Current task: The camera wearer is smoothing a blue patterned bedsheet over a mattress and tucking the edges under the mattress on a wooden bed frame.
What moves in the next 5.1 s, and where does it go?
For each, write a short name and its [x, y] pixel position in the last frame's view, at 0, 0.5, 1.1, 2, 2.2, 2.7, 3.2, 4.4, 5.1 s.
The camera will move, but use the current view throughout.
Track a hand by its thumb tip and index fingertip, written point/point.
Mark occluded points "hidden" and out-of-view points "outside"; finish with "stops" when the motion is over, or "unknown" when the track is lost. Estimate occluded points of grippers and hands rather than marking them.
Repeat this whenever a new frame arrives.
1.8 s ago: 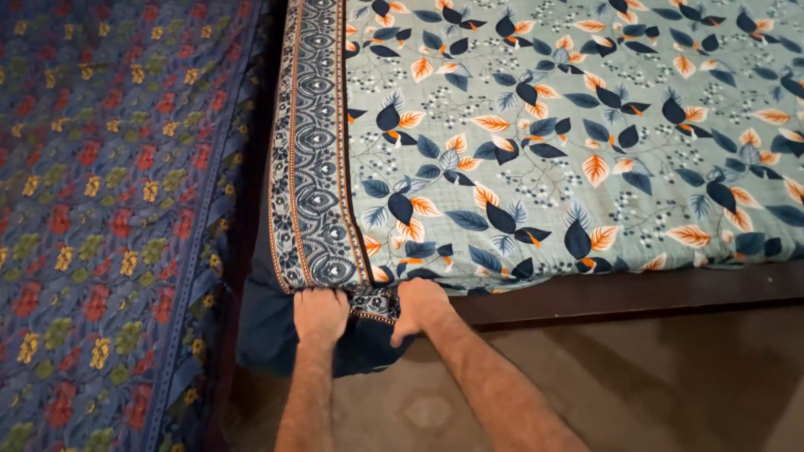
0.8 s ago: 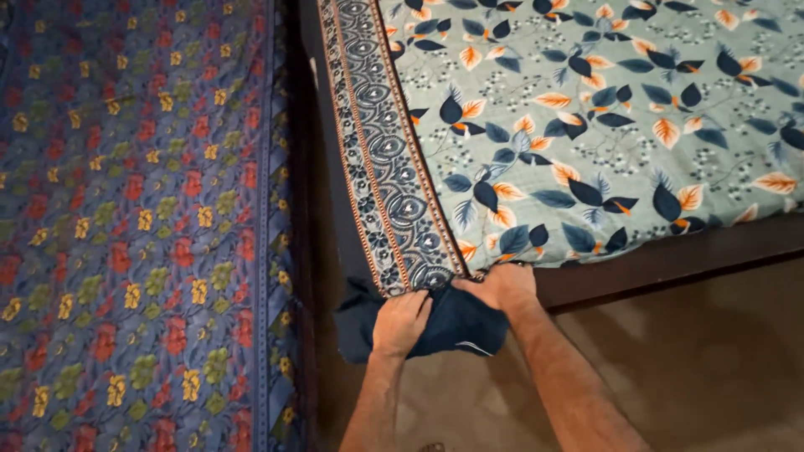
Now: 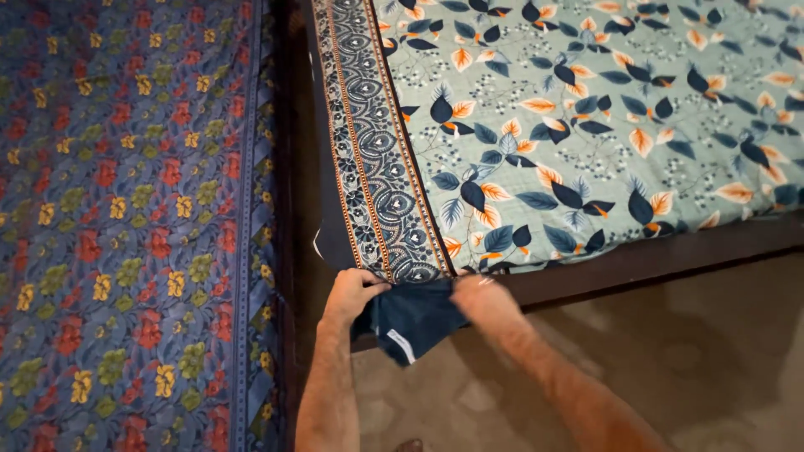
blue leaf-patterned bedsheet: [553, 138] [547, 140] [536, 143] [592, 169] [596, 166] [584, 152] [560, 149] [579, 165] [591, 133]
left hand: [389, 286]/[384, 282] [375, 303]/[370, 309] [374, 334]/[367, 328] [391, 299]/[390, 304] [401, 302]/[400, 305] [407, 287]/[401, 285] [413, 262]/[411, 257] [444, 275]/[446, 261] [461, 281]/[464, 251]
right hand: [453, 297]/[466, 294] [394, 331]/[414, 314] [418, 320]/[428, 313] [408, 316]/[429, 328] [407, 329]/[414, 336] [436, 285]/[444, 216] [444, 288]/[449, 220] [451, 285]/[473, 222] [466, 273]/[476, 215]

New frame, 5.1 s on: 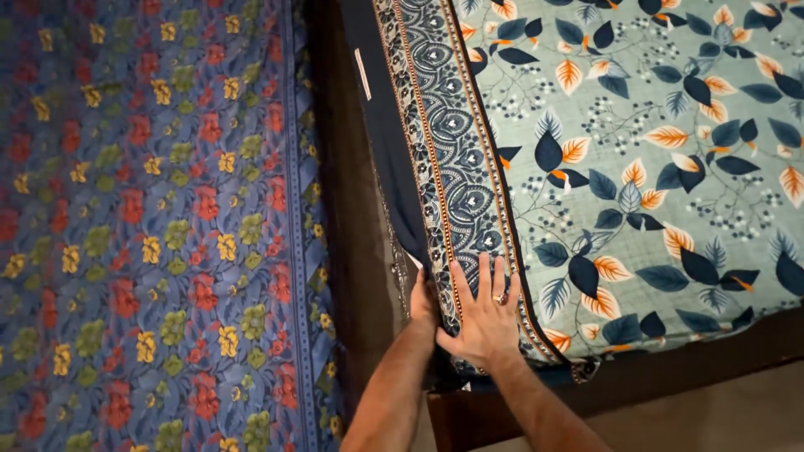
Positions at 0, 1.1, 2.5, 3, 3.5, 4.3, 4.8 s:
blue leaf-patterned bedsheet: [609, 169] [601, 189] [605, 170] [604, 205] [563, 135] [539, 62] [524, 59]
left hand: [440, 320]/[447, 285] [460, 296]/[479, 297] [503, 274]/[502, 274] [540, 277]/[542, 276] [493, 261]/[495, 256] [497, 248]/[510, 237] [480, 267]/[506, 247]
right hand: [438, 328]/[457, 259] [486, 332]/[516, 263] [549, 303]/[595, 249] [563, 319]/[636, 291] [513, 307]/[571, 267] [489, 283]/[521, 257] [484, 280]/[511, 261]

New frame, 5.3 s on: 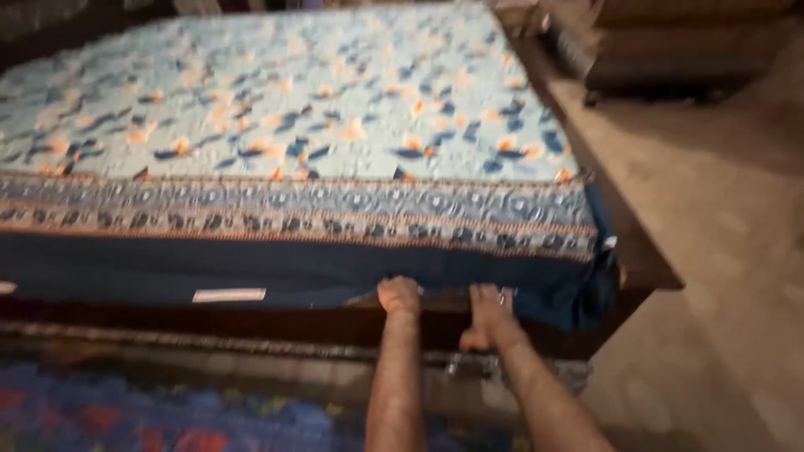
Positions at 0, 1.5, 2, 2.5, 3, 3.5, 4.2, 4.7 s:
blue leaf-patterned bedsheet: [314, 144] [331, 151] [349, 175] [347, 188] [320, 189] [312, 154] [307, 138] [291, 135]
left hand: [406, 284]/[403, 277] [359, 293]/[360, 292] [411, 334]/[403, 318] [438, 334]/[435, 336] [414, 328]/[415, 320] [377, 295]/[372, 272] [394, 273]/[392, 256] [326, 286]/[330, 260]
right hand: [465, 345]/[473, 284] [473, 334]/[485, 303] [490, 374]/[519, 340] [505, 388]/[511, 337] [479, 351]/[504, 313] [492, 311]/[513, 276] [394, 296]/[391, 259] [393, 313]/[392, 252]

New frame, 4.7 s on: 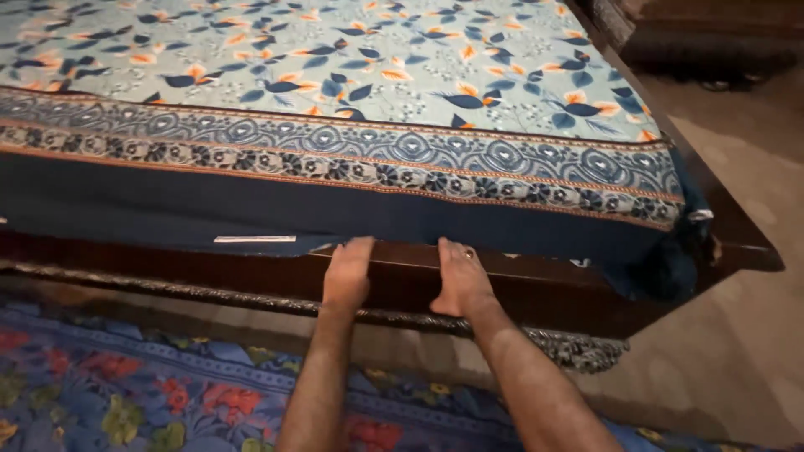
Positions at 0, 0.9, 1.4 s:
blue leaf-patterned bedsheet: [358, 94] [360, 129] [326, 154]
left hand: [370, 264]/[378, 237] [381, 283]/[379, 261] [380, 298]/[376, 278]
right hand: [440, 304]/[447, 239] [451, 316]/[453, 272] [477, 308]/[476, 263]

